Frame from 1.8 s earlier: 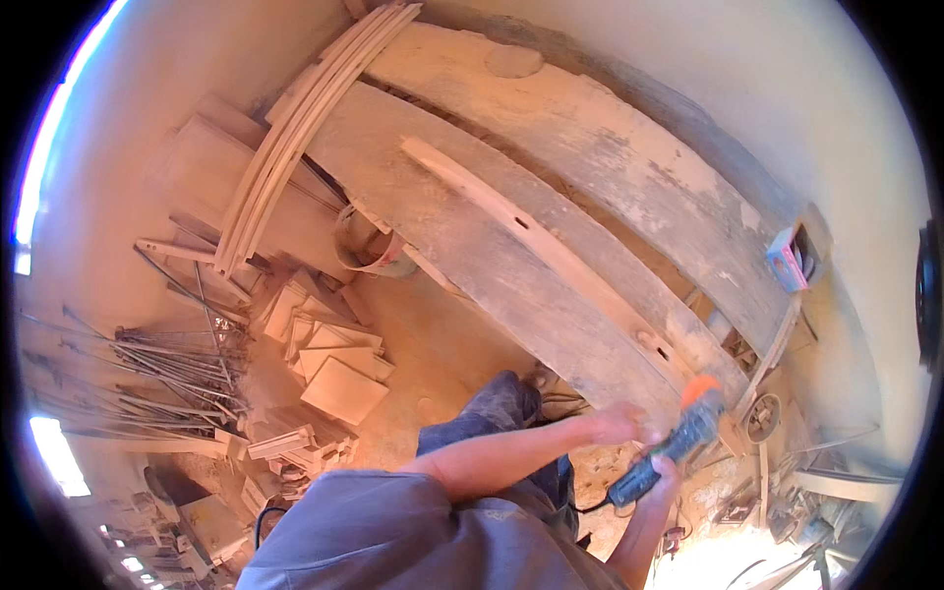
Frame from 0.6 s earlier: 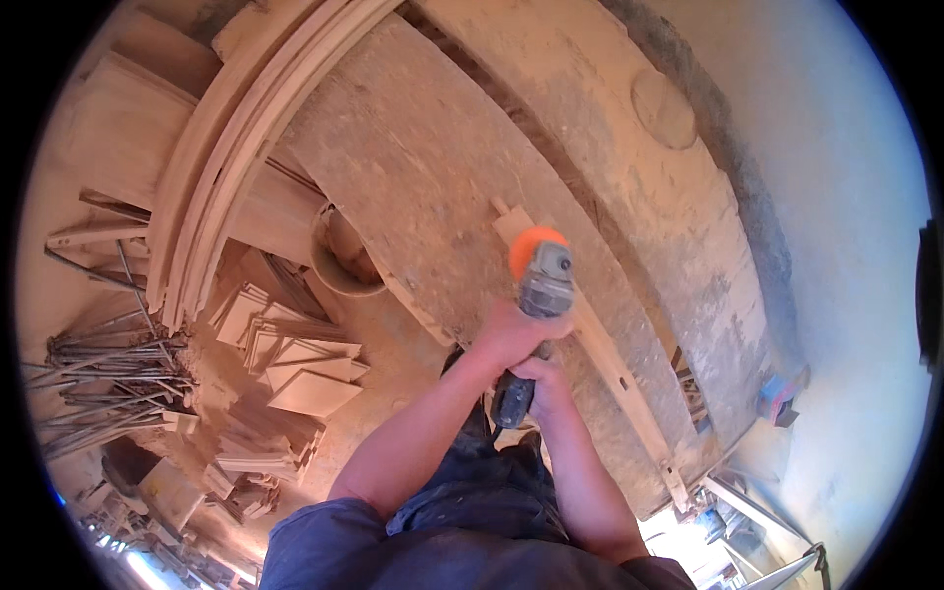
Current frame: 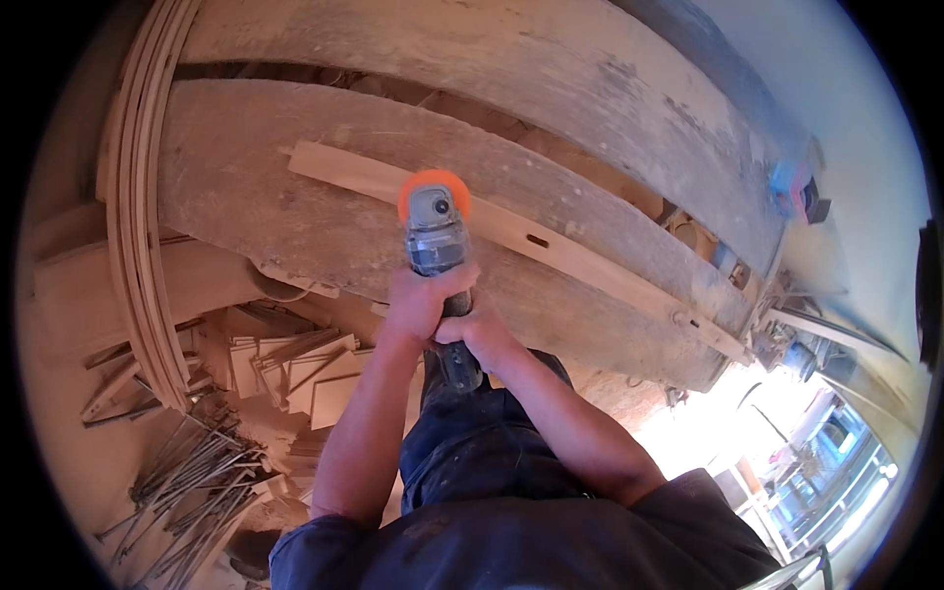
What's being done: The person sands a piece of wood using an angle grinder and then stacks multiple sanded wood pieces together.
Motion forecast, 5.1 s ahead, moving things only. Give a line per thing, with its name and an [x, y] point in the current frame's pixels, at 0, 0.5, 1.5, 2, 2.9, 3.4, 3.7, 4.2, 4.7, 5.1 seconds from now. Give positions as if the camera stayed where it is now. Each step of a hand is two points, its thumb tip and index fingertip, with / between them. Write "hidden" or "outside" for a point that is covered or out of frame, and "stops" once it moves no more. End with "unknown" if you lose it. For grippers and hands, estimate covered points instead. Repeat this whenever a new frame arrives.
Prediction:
angle grinder with orange disc: [444, 273] [641, 340] [509, 309] [542, 318] [424, 251] [354, 218] [356, 227] [543, 309] [676, 370] [611, 347]
left hand: [468, 270]/[462, 267] [664, 353]/[647, 344] [542, 314]/[528, 302] [566, 322]/[551, 312] [450, 244]/[445, 244] [370, 201]/[369, 204] [372, 209]/[374, 214] [568, 308]/[558, 305] [692, 375]/[675, 366] [630, 352]/[619, 346]
right hand: [436, 333]/[438, 293] [622, 381]/[616, 361] [498, 361]/[494, 337] [531, 371]/[522, 349] [428, 307]/[420, 298] [351, 268]/[349, 256] [360, 275]/[356, 268] [531, 354]/[527, 332] [661, 402]/[656, 391] [600, 389]/[593, 370]

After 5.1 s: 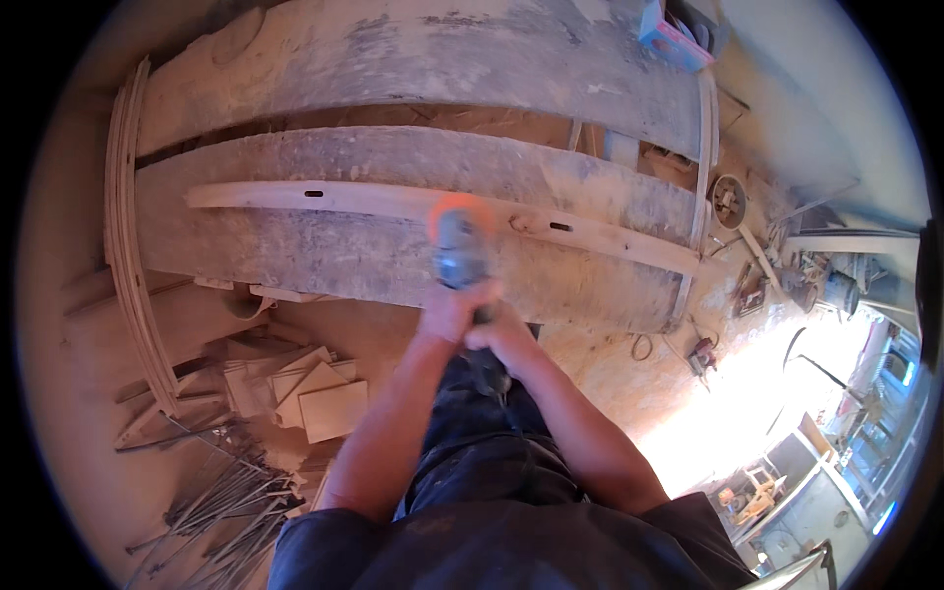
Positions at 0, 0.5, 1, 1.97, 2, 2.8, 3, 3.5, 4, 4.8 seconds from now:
angle grinder with orange disc: [469, 286] [498, 291] [625, 311] [697, 331] [691, 332] [655, 307] [615, 302] [481, 278] [585, 309] [622, 321]
left hand: [489, 285]/[483, 283] [524, 290]/[515, 289] [643, 317]/[634, 313] [713, 341]/[699, 330] [710, 341]/[696, 330] [680, 313]/[664, 308] [642, 306]/[626, 302] [505, 273]/[500, 275] [612, 312]/[599, 310] [649, 326]/[636, 321]
right hand: [468, 339]/[465, 319] [491, 346]/[491, 323] [617, 360]/[610, 343] [679, 370]/[672, 359] [675, 372]/[669, 361] [641, 350]/[634, 336] [602, 350]/[594, 336] [482, 332]/[477, 310] [580, 360]/[571, 339] [614, 365]/[609, 350]

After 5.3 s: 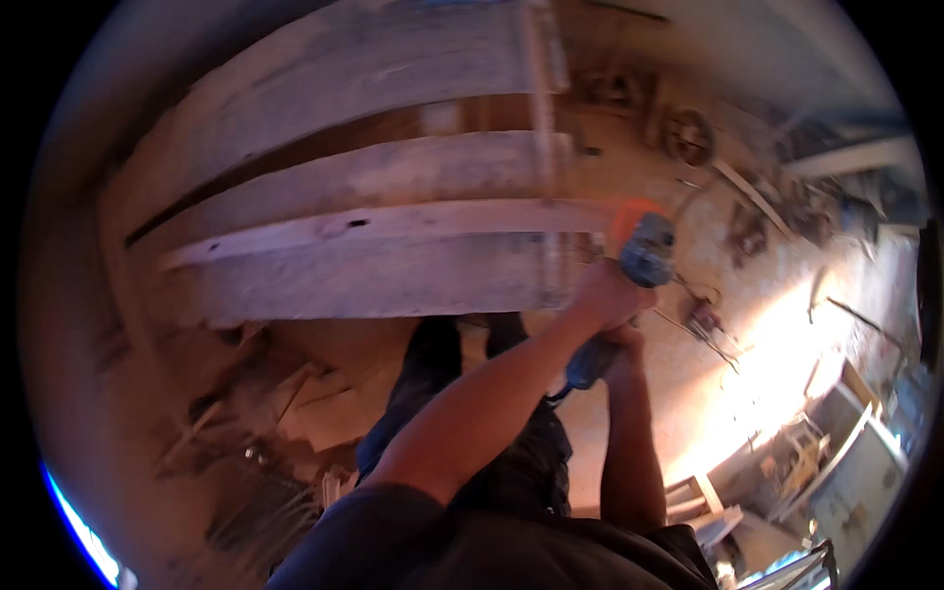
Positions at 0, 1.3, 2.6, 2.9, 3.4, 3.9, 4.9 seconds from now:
angle grinder with orange disc: [624, 289] [390, 289] [215, 295] [249, 306] [179, 283] [172, 289] [339, 277]
left hand: [650, 298]/[628, 292] [402, 292]/[406, 284] [210, 292]/[222, 290] [241, 305]/[256, 302] [175, 273]/[185, 274] [170, 277]/[178, 276] [347, 283]/[354, 276]
right hand: [612, 325]/[598, 310] [387, 337]/[391, 315] [216, 331]/[224, 314] [246, 338]/[255, 316] [181, 308]/[185, 299] [174, 309]/[178, 306] [315, 316]/[321, 306]

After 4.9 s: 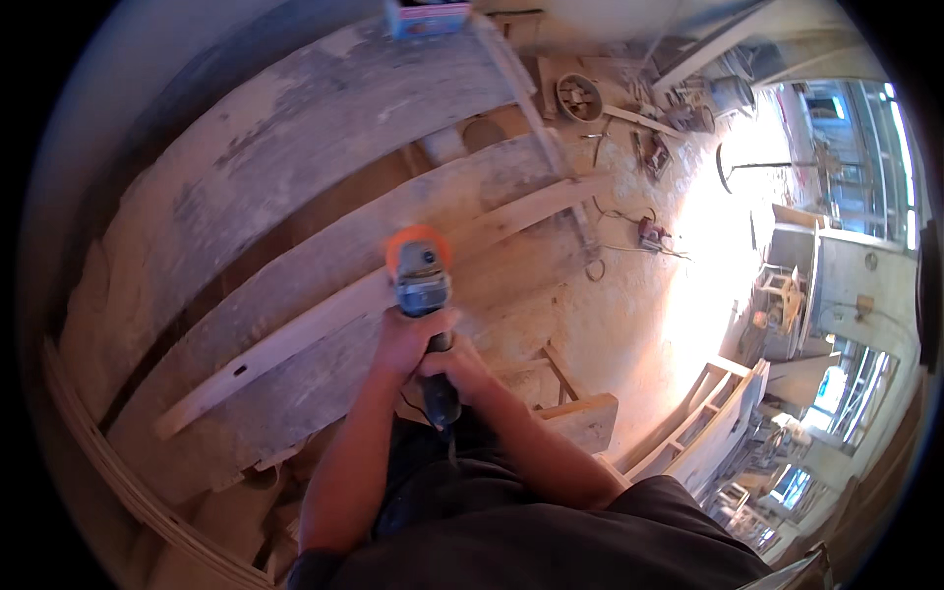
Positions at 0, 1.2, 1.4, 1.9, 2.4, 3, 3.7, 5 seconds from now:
angle grinder with orange disc: [428, 317] [609, 307] [592, 295] [336, 361] [185, 440] [190, 447] [256, 414] [294, 420]
long slotted wooden rail: [376, 292] [343, 280] [350, 286] [327, 288] stops
left hand: [447, 315]/[440, 309] [343, 308]/[333, 280] [354, 299]/[347, 270] [345, 366]/[352, 357] [183, 430]/[193, 425] [180, 439]/[191, 437] [250, 402]/[260, 399] [298, 416]/[303, 405]
right hand: [422, 369]/[417, 358] [606, 330]/[588, 320] [592, 323]/[574, 314] [363, 395]/[355, 385] [203, 467]/[198, 456] [211, 476]/[206, 450] [278, 451]/[270, 415] [312, 466]/[302, 440]

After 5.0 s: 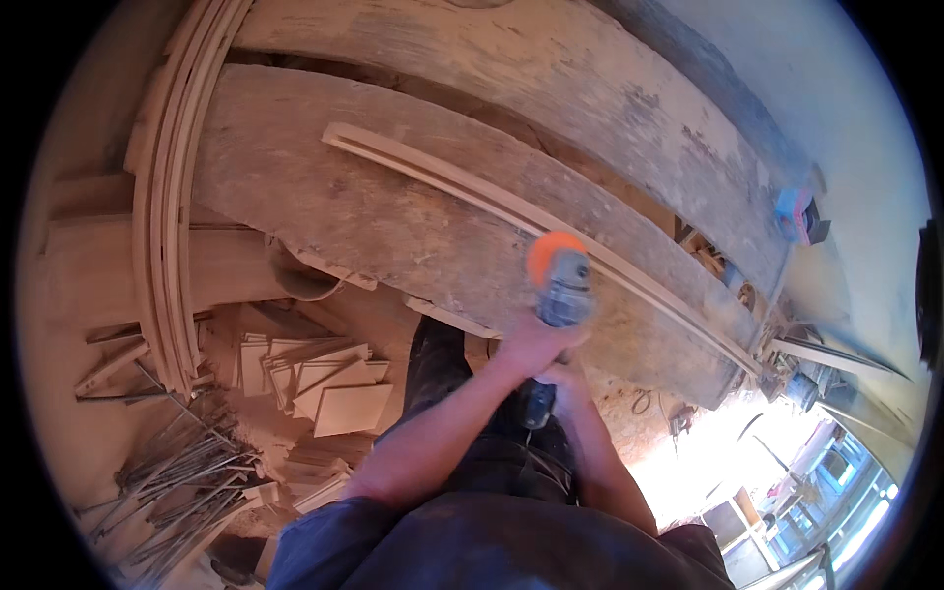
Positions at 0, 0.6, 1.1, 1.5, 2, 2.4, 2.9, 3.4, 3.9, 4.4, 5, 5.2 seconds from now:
angle grinder with orange disc: [555, 324] [595, 340] [446, 240] [388, 208] [398, 219] [503, 272] [661, 366] [612, 331] [674, 367] [711, 388] [731, 404] [725, 397]
left hand: [579, 330]/[563, 319] [619, 348]/[602, 339] [469, 235]/[464, 241] [407, 196]/[408, 205] [417, 207]/[418, 216] [528, 269]/[524, 275] [681, 372]/[664, 365] [630, 328]/[623, 327] [690, 368]/[682, 364] [723, 389]/[715, 386] [736, 409]/[729, 404] [735, 402]/[728, 397]
right hand: [532, 370]/[528, 340] [575, 381]/[569, 350] [441, 296]/[440, 268] [382, 254]/[379, 241] [393, 269]/[392, 258] [495, 324]/[493, 289] [646, 401]/[641, 385] [611, 374]/[602, 336] [668, 405]/[660, 376] [704, 418]/[699, 399] [723, 430]/[719, 416] [715, 424]/[710, 411]

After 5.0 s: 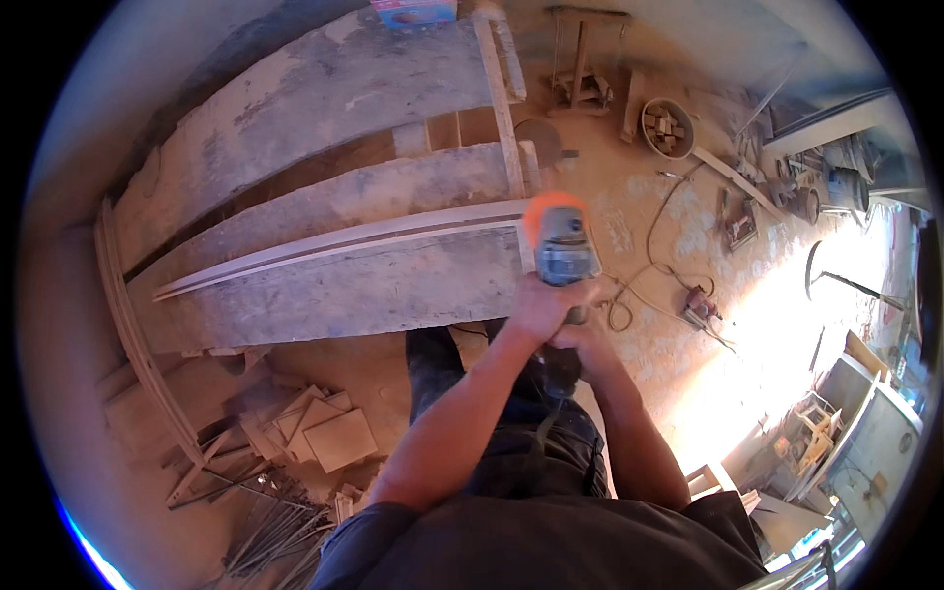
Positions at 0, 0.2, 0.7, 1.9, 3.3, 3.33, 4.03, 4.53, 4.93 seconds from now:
angle grinder with orange disc: [562, 286] [527, 283] [510, 286] [450, 299] [422, 289] [410, 292] [396, 296] [480, 289] [307, 295]
left hand: [583, 289]/[574, 286] [550, 282]/[548, 279] [533, 285]/[530, 286] [463, 297]/[473, 299] [434, 286]/[435, 287] [414, 288]/[418, 288] [411, 290]/[414, 286] [497, 282]/[494, 282] [298, 291]/[315, 287]
right hand: [551, 339]/[544, 318] [528, 336]/[522, 316] [510, 339]/[508, 323] [460, 351]/[459, 328] [424, 344]/[423, 329] [408, 346]/[406, 329] [403, 348]/[403, 326] [477, 332]/[468, 311] [314, 336]/[318, 311]

